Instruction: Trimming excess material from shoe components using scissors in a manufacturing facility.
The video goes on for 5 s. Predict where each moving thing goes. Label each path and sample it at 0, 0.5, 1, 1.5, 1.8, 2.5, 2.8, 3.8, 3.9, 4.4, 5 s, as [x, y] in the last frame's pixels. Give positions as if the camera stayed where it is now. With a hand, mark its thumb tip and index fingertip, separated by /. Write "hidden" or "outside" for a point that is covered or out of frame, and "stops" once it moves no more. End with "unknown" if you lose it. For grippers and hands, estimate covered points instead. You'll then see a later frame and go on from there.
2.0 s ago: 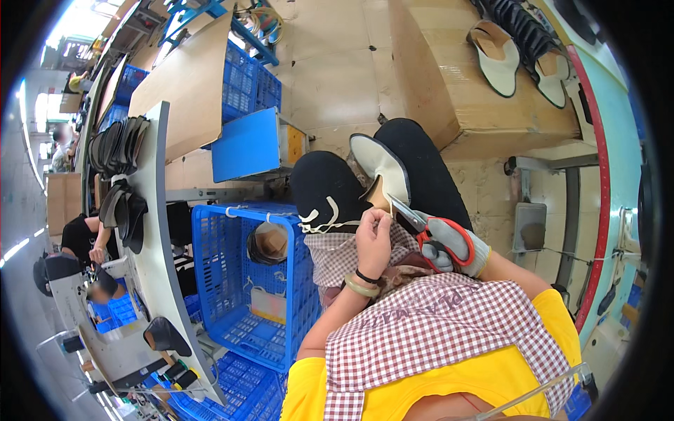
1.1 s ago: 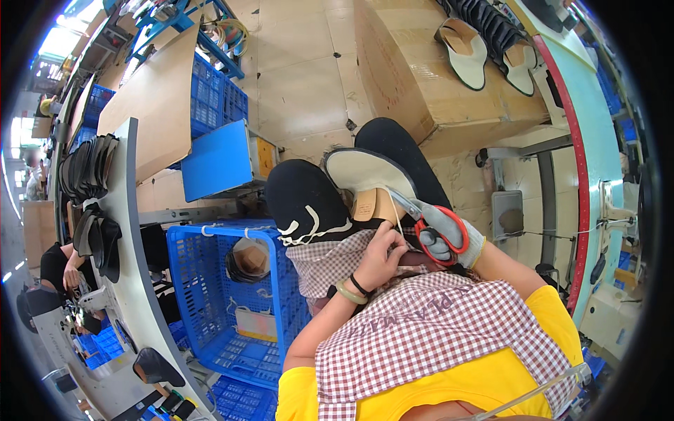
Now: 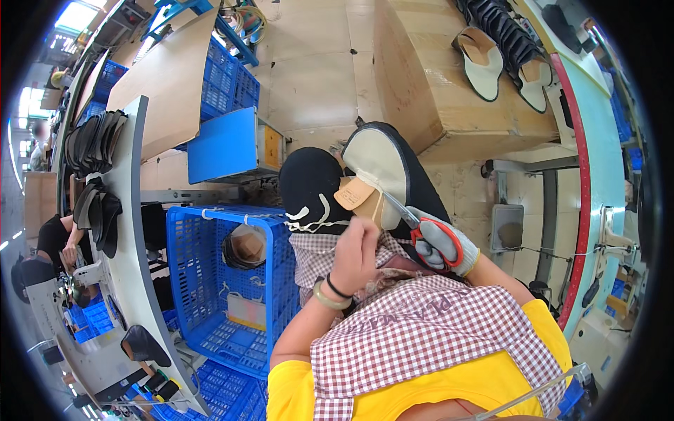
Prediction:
red-handled scissors: [416, 224] [414, 220] [416, 213] [413, 206] [407, 204] [420, 193] [423, 182] [416, 197] [416, 196] [415, 199] [413, 203]
cream and black shoe upper: [374, 174] [375, 173] [380, 172] [379, 174] [378, 178] [390, 179] [392, 169] [398, 168] [398, 168] [404, 164] [406, 165]
left hand: [378, 237]/[378, 234] [378, 203]/[374, 205] [393, 211]/[387, 212] [394, 223]/[390, 222] [400, 239]/[397, 237] [376, 191]/[369, 178] [381, 175]/[380, 160] [386, 155]/[385, 164] [382, 154]/[384, 162] [390, 153]/[389, 161] [392, 152]/[393, 160]
right hand: [425, 224]/[410, 213] [420, 223]/[408, 210] [424, 209]/[407, 205] [416, 204]/[406, 208] [407, 197]/[406, 211] [437, 184]/[422, 210] [429, 176]/[424, 200] [423, 202]/[418, 208] [422, 201]/[416, 205] [417, 200]/[411, 192] [412, 205]/[408, 207]

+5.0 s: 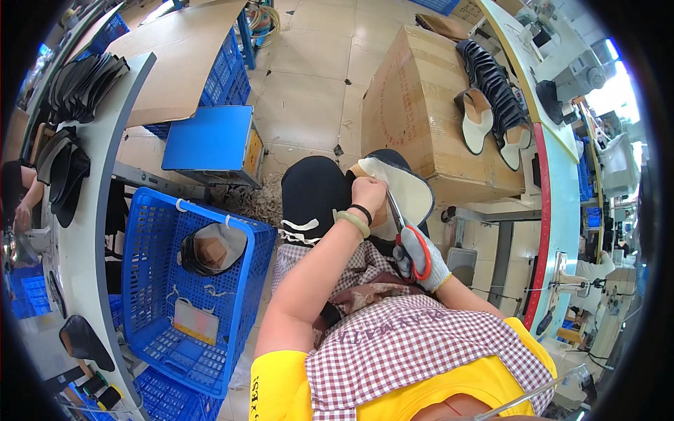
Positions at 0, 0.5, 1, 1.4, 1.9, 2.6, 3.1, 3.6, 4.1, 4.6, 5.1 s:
red-handled scissors: [404, 230] [403, 222] [407, 216] [409, 228] [397, 232] [382, 224] [380, 214] [381, 217] [376, 216] [445, 192] [439, 147]
cream and black shoe upper: [396, 197] [396, 196] [396, 197] [387, 204] [379, 208] [378, 204] [376, 200] [376, 198] [378, 192] [375, 181] [379, 167]
left hand: [385, 182]/[385, 190] [384, 186]/[384, 192] [382, 188]/[383, 193] [379, 208]/[376, 212] [372, 217]/[369, 218] [356, 231]/[356, 234] [349, 183]/[340, 182] [354, 190]/[352, 197] [357, 221]/[356, 226] [334, 232]/[333, 239] [278, 201]/[278, 206]
right hand: [405, 232]/[397, 234] [404, 225]/[399, 211] [407, 218]/[400, 206] [416, 225]/[402, 221] [401, 235]/[389, 221] [382, 230]/[375, 213] [377, 220]/[374, 203] [387, 222]/[374, 210] [391, 214]/[366, 217] [431, 197]/[451, 171] [425, 158]/[417, 129]

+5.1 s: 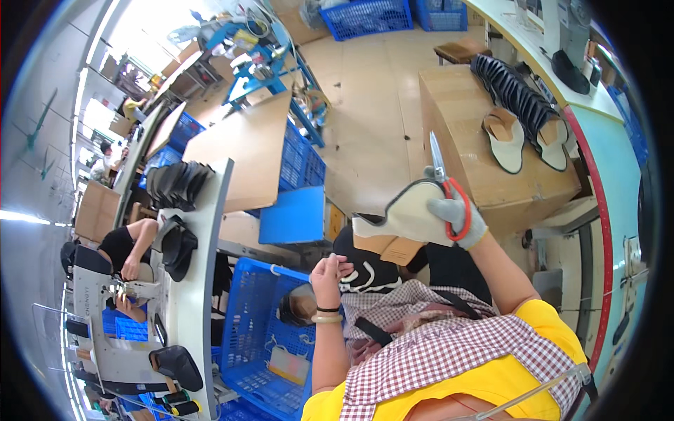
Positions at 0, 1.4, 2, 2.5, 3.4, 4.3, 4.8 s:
red-handled scissors: [445, 187] [521, 163] [534, 167] [550, 173] [382, 220] [437, 182] [479, 163]
cream and black shoe upper: [408, 219] [492, 134] stops
cream and black shoe upper: [300, 305] [300, 305] [300, 305] [305, 303] [316, 284] [428, 238] [400, 238]
left hand: [339, 262]/[340, 265] [329, 260]/[326, 252] [300, 346]/[298, 351] [302, 307]/[298, 305] [307, 309]/[297, 297] [408, 278]/[407, 265] [403, 258]/[405, 258]
right hand: [432, 203]/[426, 178] [518, 159]/[516, 161] [560, 174]/[556, 173] [554, 154]/[550, 146] [373, 236]/[366, 207] [436, 188]/[441, 180] [474, 158]/[471, 157]

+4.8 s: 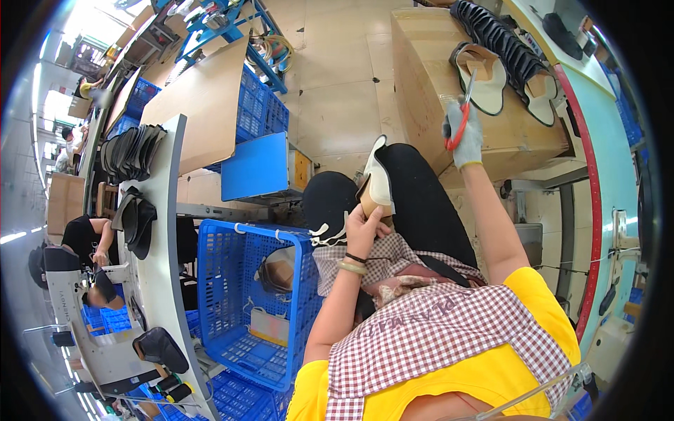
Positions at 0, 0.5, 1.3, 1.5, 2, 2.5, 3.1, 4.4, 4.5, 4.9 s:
red-handled scissors: [465, 107] [442, 204] [421, 223] [416, 225] [418, 230] [427, 234] [431, 228] [428, 235] [428, 234] [431, 230]
cream and black shoe upper: [376, 184] [374, 182] [374, 185] [374, 185] [381, 182] [386, 188] [393, 190] [396, 184] stops
left hand: [380, 207]/[381, 206] [381, 202]/[372, 192] [375, 216]/[373, 213] [377, 215]/[375, 213] [383, 214]/[387, 216] [405, 222]/[406, 221] [420, 247]/[416, 246] [397, 210]/[393, 205] [398, 210]/[395, 208] [406, 214]/[401, 214]
right hand: [460, 101]/[456, 100] [444, 216]/[433, 190] [424, 225]/[407, 219] [421, 223]/[403, 221] [424, 226]/[407, 221] [435, 226]/[415, 223] [436, 222]/[423, 218] [430, 237]/[420, 224] stops

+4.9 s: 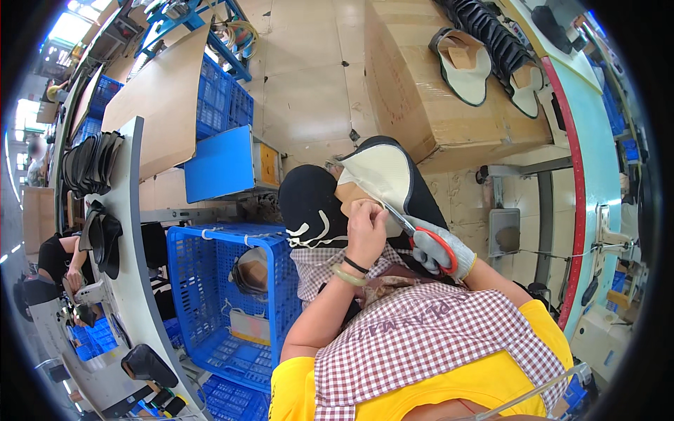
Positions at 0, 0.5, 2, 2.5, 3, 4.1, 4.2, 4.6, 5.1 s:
red-handled scissors: [413, 232] [419, 226] [408, 215] [406, 212] [404, 209] [408, 216] [407, 214] [408, 209] [406, 208]
left hand: [384, 213]/[380, 214] [386, 214]/[382, 215] [390, 232]/[387, 230] [393, 239]/[390, 236] [373, 214]/[364, 217] [374, 195]/[374, 197] stops
right hand: [416, 236]/[405, 221] [428, 222]/[408, 218] [416, 214]/[412, 226] [411, 208]/[410, 225] [421, 191]/[405, 218] [412, 215]/[402, 208] [410, 213]/[400, 206] [416, 203]/[404, 209] [411, 203]/[404, 211]

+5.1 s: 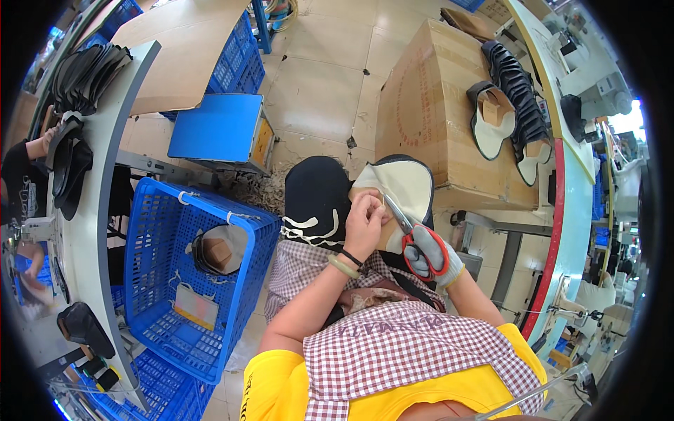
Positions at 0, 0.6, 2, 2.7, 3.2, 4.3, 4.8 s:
red-handled scissors: [410, 232] [421, 235] [417, 250] [420, 239] [420, 237] [421, 221] [406, 215]
cream and black shoe upper: [396, 198] [397, 203] [399, 212] [399, 213] [402, 212] [400, 218] [397, 221]
left hand: [382, 208]/[381, 211] [378, 211]/[379, 212] [386, 246]/[385, 242] [386, 241]/[385, 241] [385, 208]/[382, 211] [389, 219]/[389, 223] [392, 229]/[390, 231]
right hand: [418, 229]/[405, 234] [434, 230]/[420, 242] [423, 250]/[411, 246] [423, 241]/[412, 236] [420, 242]/[414, 240] [422, 219]/[420, 228] [408, 207]/[406, 220]

